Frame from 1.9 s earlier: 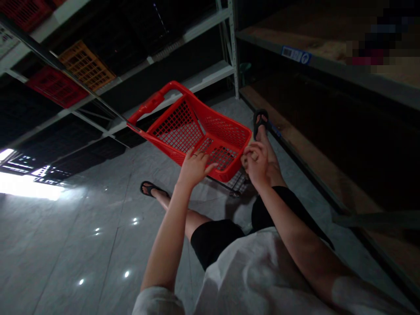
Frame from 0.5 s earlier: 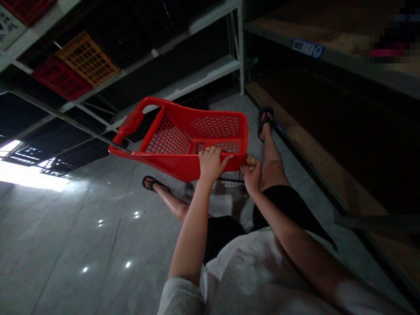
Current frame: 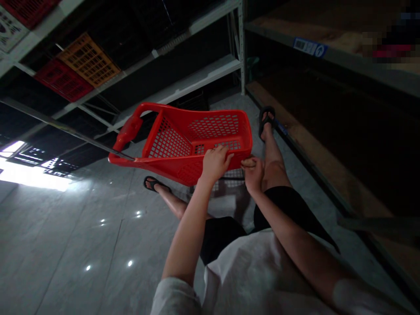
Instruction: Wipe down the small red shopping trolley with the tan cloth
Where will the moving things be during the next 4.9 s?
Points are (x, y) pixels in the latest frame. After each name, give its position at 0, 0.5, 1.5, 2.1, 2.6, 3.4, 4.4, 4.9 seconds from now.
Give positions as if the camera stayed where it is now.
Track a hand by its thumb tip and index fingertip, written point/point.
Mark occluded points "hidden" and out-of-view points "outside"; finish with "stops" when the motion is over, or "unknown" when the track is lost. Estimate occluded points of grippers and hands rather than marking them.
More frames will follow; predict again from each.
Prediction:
small red shopping trolley: (190, 143) (189, 145) (189, 151) (195, 148) (196, 149) (200, 142) (201, 135) (206, 130)
tan cloth: (248, 163) (243, 166) (233, 157) (234, 163) (224, 159) hidden (218, 166) (200, 149)
left hand: (232, 154)/(229, 150) (210, 152)/(205, 158) (216, 153)/(212, 159) (220, 155)/(221, 151) (202, 159)/(192, 163) (212, 160)/(216, 154) (182, 147)/(177, 154) (182, 148)/(177, 158)
right hand: (246, 167)/(249, 161) (244, 172)/(237, 167) (231, 169)/(224, 165) (232, 173)/(227, 170) (224, 170)/(219, 167) unknown

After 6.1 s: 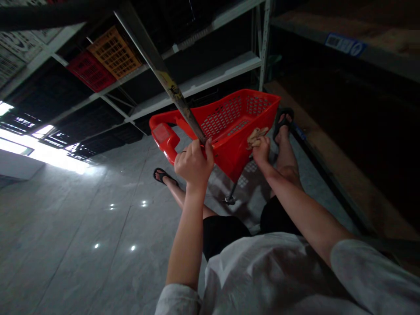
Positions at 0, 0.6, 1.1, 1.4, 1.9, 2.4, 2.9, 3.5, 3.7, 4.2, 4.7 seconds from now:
small red shopping trolley: (222, 131) (217, 123) (210, 117) (207, 118) (223, 120) (225, 118) (226, 119) (237, 122) (237, 115) (236, 121) (231, 127)
tan cloth: (245, 133) (242, 140) outside (240, 89) (271, 6) (263, 64) (256, 118) (243, 112) (216, 132) (258, 109) (301, 92)
left hand: (208, 141)/(201, 148) (221, 134)/(225, 125) (228, 118)/(230, 126) (238, 113)/(238, 118) (220, 120)/(218, 120) (222, 123)/(217, 126) (222, 121)/(220, 124) (213, 126)/(212, 136) (208, 130)/(208, 141) (209, 125)/(212, 138) (205, 139)/(211, 146)

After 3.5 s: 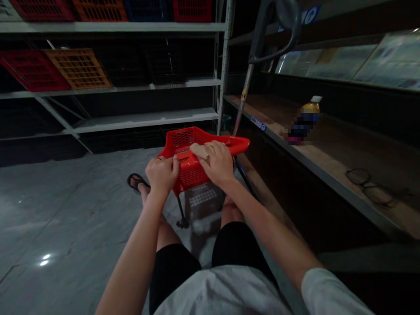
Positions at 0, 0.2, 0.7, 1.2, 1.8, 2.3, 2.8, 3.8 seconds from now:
small red shopping trolley: (196, 157) (196, 152) (194, 157) (190, 162) (184, 161) (179, 154) (186, 163) (201, 154)
tan cloth: (200, 151) (177, 164) (210, 151) (236, 146) (219, 151) (204, 156) (201, 160) (197, 167)
left hand: (175, 158)/(173, 167) (170, 161)/(168, 171) (170, 157)/(172, 168) (164, 169)/(170, 176) (162, 162)/(177, 168) (173, 158)/(187, 165) (173, 165)/(175, 170) (188, 175)/(185, 176)
right hand: (197, 158)/(199, 149) (177, 171)/(177, 158) (208, 159)/(207, 147) (231, 151)/(230, 144) (217, 160)/(213, 147) (201, 168)/(198, 157) unknown

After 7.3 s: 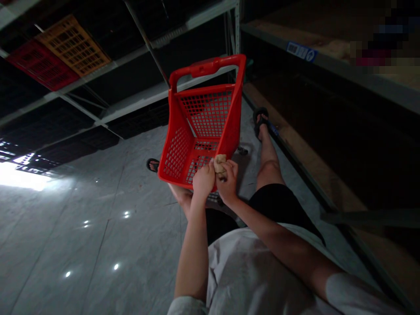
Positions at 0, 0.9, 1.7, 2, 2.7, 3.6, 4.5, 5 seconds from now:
small red shopping trolley: (202, 129) (195, 131) (199, 135) (201, 131) (204, 125) (200, 106) (208, 93) (210, 96)
tan cloth: (220, 164) hidden hidden (232, 129) (232, 134) (239, 121) (247, 103) (251, 115)
left hand: (212, 166)/(212, 165) (201, 167)/(202, 176) (206, 167)/(208, 177) (212, 162)/(212, 172) (226, 146)/(225, 148) (226, 132)/(222, 142) (237, 113)/(231, 124) (241, 113)/(235, 124)

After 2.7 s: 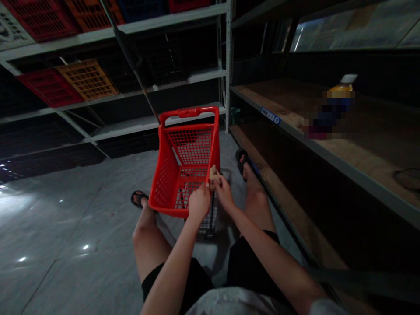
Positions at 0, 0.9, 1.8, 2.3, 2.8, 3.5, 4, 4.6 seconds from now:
small red shopping trolley: (188, 164) (189, 145) (197, 135) (199, 137) (204, 134) (206, 135) stops
tan cloth: (214, 174) (221, 163) (230, 148) (233, 158) (234, 156) (236, 165) (239, 159) (238, 170)
left hand: (207, 187)/(207, 188) (209, 171)/(205, 179) (221, 155)/(216, 163) (224, 155)/(219, 164) (226, 154)/(221, 162) (232, 156)/(226, 162) stops
right hand: (212, 180)/(212, 174) (222, 167)/(219, 163) (232, 156)/(232, 150) (233, 165)/(232, 158) (232, 162)/(232, 156) (231, 173)/(230, 166) (232, 170)/(231, 167) (233, 170)/(233, 166)

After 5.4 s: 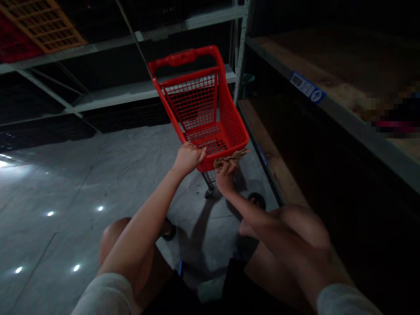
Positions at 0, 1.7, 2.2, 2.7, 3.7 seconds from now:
small red shopping trolley: (200, 114) (189, 125) (185, 122) (187, 126) (165, 142)
tan cloth: (230, 159) (229, 183) (226, 178) (215, 175) (184, 167)
left hand: (206, 149)/(199, 157) (213, 171)/(210, 172) (202, 166)/(202, 170) (211, 175)/(209, 174) (185, 181)/(181, 156)
right hand: (221, 168)/(220, 164) (230, 183)/(235, 178) (231, 174)/(233, 172) unknown

